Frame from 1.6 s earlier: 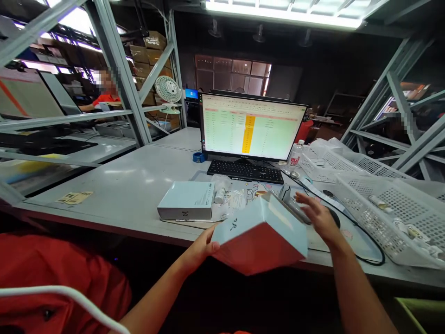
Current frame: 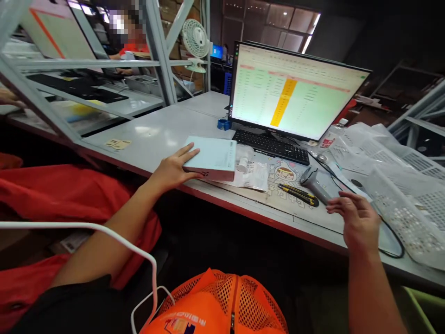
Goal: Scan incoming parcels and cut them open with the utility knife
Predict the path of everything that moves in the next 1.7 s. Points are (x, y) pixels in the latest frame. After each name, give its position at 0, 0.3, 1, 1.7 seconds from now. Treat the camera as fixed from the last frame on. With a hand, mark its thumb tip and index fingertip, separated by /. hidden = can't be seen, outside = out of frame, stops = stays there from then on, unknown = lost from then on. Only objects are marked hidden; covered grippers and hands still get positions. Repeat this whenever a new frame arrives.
flat light-blue box: (211, 158) (246, 168) (255, 161) (247, 170)
left hand: (203, 174)/(200, 150) (220, 176)/(233, 156) (246, 175)/(245, 161) (227, 174)/(224, 158)
right hand: (340, 196)/(338, 191) (284, 170)/(267, 174) (288, 187)/(279, 178) (348, 194)/(350, 189)

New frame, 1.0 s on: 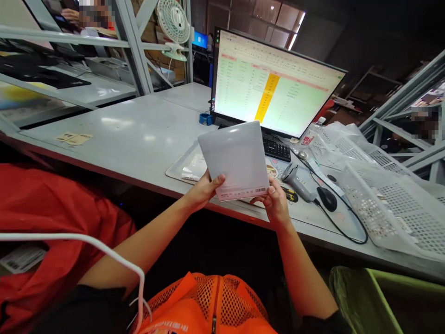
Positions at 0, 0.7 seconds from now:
flat light-blue box: (235, 161) (227, 171)
left hand: (224, 176)/(226, 162) (207, 175)/(201, 159)
right hand: (268, 187)/(261, 178) (325, 191)/(326, 186)

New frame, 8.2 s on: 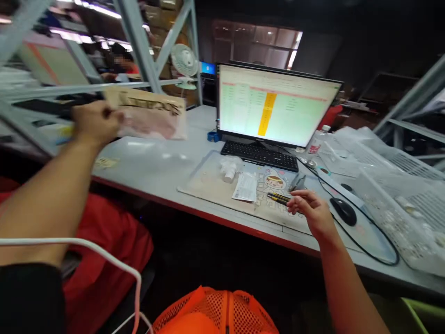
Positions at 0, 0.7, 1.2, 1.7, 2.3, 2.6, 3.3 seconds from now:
pink Sbeauty pouch: (147, 114) (107, 88) (221, 130) (235, 217) (272, 271) (274, 257) (278, 228)
left hand: (140, 114)/(131, 123) (145, 113)/(140, 121) (183, 146)/(187, 148) (240, 185)/(239, 182) (258, 246)/(265, 226) (238, 222)/(242, 214) (258, 223)/(258, 225)
right hand: (295, 198)/(292, 196) (286, 187)/(282, 182) (269, 180)/(270, 169) (238, 200)/(242, 188) (284, 261)/(295, 271) unknown

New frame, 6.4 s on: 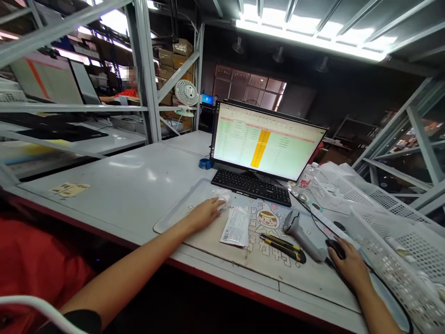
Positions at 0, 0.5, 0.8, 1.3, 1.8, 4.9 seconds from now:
bubble-wrapped small white bottle: (222, 199) (208, 205) (203, 212) (213, 214) (226, 215) (226, 215)
left hand: (218, 212)/(225, 203) (213, 184)/(210, 186) (211, 195)/(207, 195) (221, 195)/(213, 199) (226, 200)/(226, 193) (233, 192)/(229, 181)

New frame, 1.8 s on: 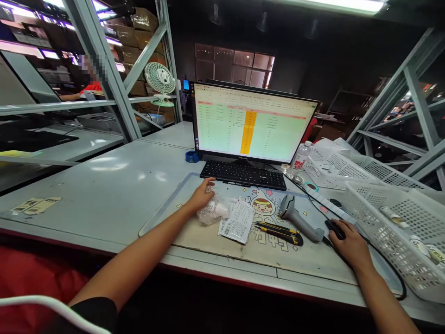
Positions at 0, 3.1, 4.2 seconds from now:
left hand: (216, 193)/(216, 186) (225, 183)/(220, 172) unknown

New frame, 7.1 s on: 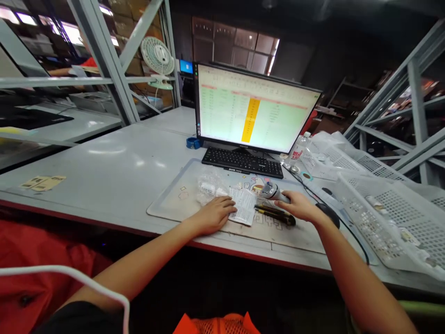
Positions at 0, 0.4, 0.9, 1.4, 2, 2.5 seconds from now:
gray barcode scanner: (274, 193) (290, 202) stops
black computer mouse: (330, 214) (321, 203) (324, 212) stops
left hand: (226, 214)/(237, 211) (227, 213)/(237, 210) (253, 195)/(255, 196) (264, 178)/(265, 182) stops
right hand: (275, 202)/(279, 202) (309, 200)/(311, 194) (323, 213)/(322, 203) stops

